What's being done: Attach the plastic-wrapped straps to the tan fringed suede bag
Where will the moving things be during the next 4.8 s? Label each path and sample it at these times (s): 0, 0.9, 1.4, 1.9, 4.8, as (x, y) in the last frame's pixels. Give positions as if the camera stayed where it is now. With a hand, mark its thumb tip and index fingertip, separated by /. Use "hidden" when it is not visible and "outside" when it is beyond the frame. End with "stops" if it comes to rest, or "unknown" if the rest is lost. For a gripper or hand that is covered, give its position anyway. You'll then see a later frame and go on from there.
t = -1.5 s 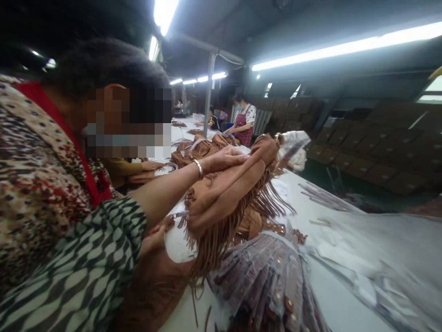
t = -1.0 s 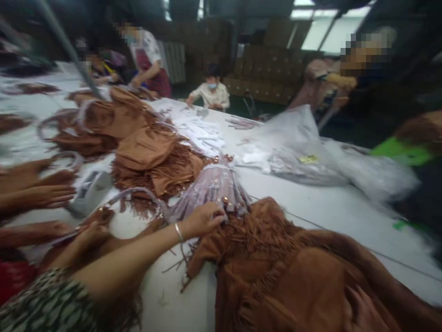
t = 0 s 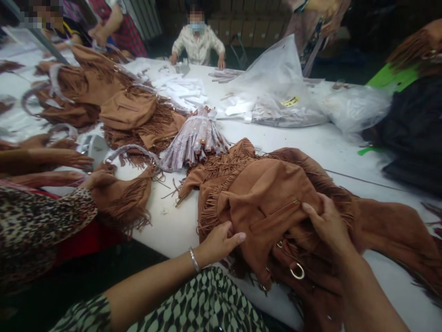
tan fringed suede bag: (269, 212) (259, 227) (221, 210) (226, 208) (223, 205)
left hand: (244, 236)/(239, 237) (236, 284)/(251, 279) (213, 254)/(207, 268) (267, 171)/(259, 161) (284, 223)/(281, 249)
right hand: (307, 202)/(315, 195) (335, 213)/(328, 211) (241, 175)/(243, 176) unknown

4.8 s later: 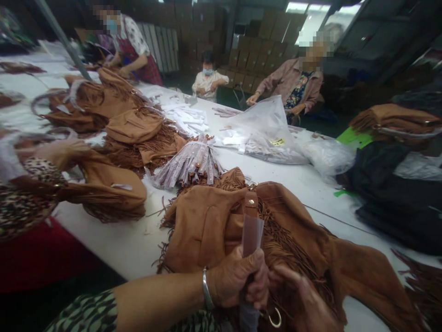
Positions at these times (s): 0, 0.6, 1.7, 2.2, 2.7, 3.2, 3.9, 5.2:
tan fringed suede bag: (207, 232) (207, 232) (213, 240) (210, 239) (210, 243) (212, 243) (208, 242) (212, 240)
plastic-wrapped strap: (251, 258) (280, 264) (265, 254) (262, 257) (254, 264) (252, 263) (267, 251) (267, 240)
left hand: (260, 252)/(256, 279) (262, 242)/(256, 249) (250, 216)/(246, 211) (240, 220)/(243, 217) (244, 215)/(237, 211) (244, 217)/(246, 205) stops
right hand: (294, 273)/(270, 269) (269, 215)/(270, 229) (257, 202)/(255, 211) (256, 204)/(255, 212) (253, 219)/(250, 225) (247, 215)/(246, 215) (244, 206)/(248, 214) (256, 202)/(253, 210)

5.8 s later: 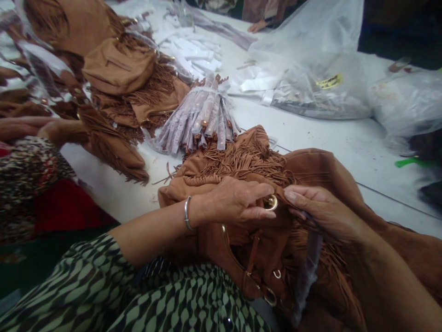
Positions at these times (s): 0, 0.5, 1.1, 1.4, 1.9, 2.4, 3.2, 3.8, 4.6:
plastic-wrapped strap: (310, 258) (313, 245) (282, 262) (263, 252) (259, 257) (261, 253) (284, 267) (276, 260) (278, 261)
left hand: (273, 216)/(265, 199) (257, 217)/(263, 188) (254, 201)/(252, 181) (253, 194)/(253, 181) (249, 181)/(246, 170) (252, 195)/(252, 179) (260, 206)/(259, 193) (264, 214)/(254, 198) (264, 221)/(259, 210)
right hand: (286, 193)/(295, 209) (290, 187)/(280, 193) (268, 199)/(260, 188) (246, 187)/(250, 189) (252, 184)/(250, 195) (251, 188)/(251, 192) (285, 201)/(267, 218) (269, 196)/(267, 203) (272, 205)/(268, 211)

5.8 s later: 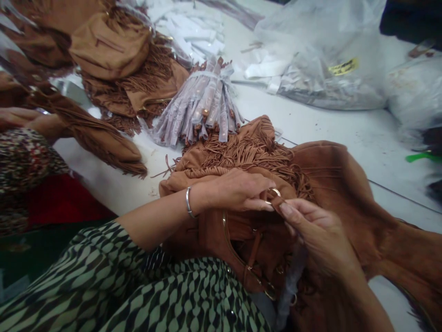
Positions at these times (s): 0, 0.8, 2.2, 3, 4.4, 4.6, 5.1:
tan fringed suede bag: (222, 219) (218, 234) (222, 245) (228, 227) (209, 214) (206, 212) (203, 199)
plastic-wrapped strap: (295, 269) (289, 244) (344, 250) (318, 252) (288, 214) (290, 218) (284, 200)
left hand: (271, 209)/(272, 192) (281, 215)/(269, 200) (298, 224)/(287, 232) (263, 284)/(258, 273) (250, 243)/(238, 212) (249, 237)/(240, 219) (239, 241)/(241, 228)
right hand: (281, 205)/(278, 214) (300, 171)/(297, 172) (262, 299)/(256, 288) (308, 278)/(302, 292) (245, 236)/(247, 234) (246, 241)/(251, 244) (246, 231)/(261, 243)

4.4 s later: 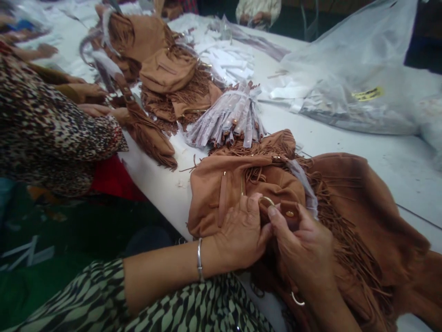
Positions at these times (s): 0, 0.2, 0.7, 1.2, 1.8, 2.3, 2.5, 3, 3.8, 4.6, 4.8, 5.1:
tan fringed suede bag: (238, 196) (236, 193) (233, 185) (230, 185) (234, 183) (235, 182) (236, 182) (236, 182) (238, 183) stops
plastic-wrapped strap: (309, 194) (311, 193) (305, 186) (293, 182) (296, 187) (301, 195) (301, 196) (303, 200) (307, 208) (299, 193) (304, 199) (296, 190)
left hand: (271, 224)/(262, 198) (271, 217)/(263, 204) (262, 223)/(263, 214) (258, 224)/(249, 213) (264, 231)/(246, 217) (265, 230)/(248, 221) (261, 230)/(248, 221) (259, 230)/(248, 221) (260, 226)/(250, 217) (262, 236)/(250, 221) (255, 226)/(247, 219) (252, 243)/(248, 235)
right hand: (271, 208)/(271, 211) (273, 209)/(275, 217) (271, 209)/(282, 222) (258, 203)/(270, 218) (265, 208)/(268, 224) (271, 233)/(284, 248) (271, 235)/(280, 253) (265, 240)/(279, 257) (264, 234)/(269, 246) (264, 223)/(277, 238) (260, 223)/(271, 240) (267, 232)/(270, 242)

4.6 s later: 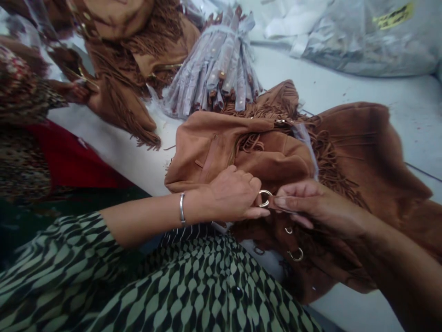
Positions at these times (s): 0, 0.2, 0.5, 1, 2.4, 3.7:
tan fringed suede bag: (233, 158) (232, 159) (232, 159) (234, 163) (229, 172) (231, 178)
plastic-wrapped strap: (313, 161) (317, 170) (306, 157) (309, 155) (309, 150) (319, 182)
left hand: (265, 212)/(251, 198) (256, 202)/(246, 195) (254, 220)/(249, 213) (257, 224)/(245, 208) (263, 245)/(248, 217) (268, 263)/(255, 238)
right hand: (269, 202)/(283, 215) (264, 203)/(277, 219) (273, 213)/(275, 221) (279, 224)/(278, 229) (275, 243)/(282, 232) (372, 200)/(332, 187)

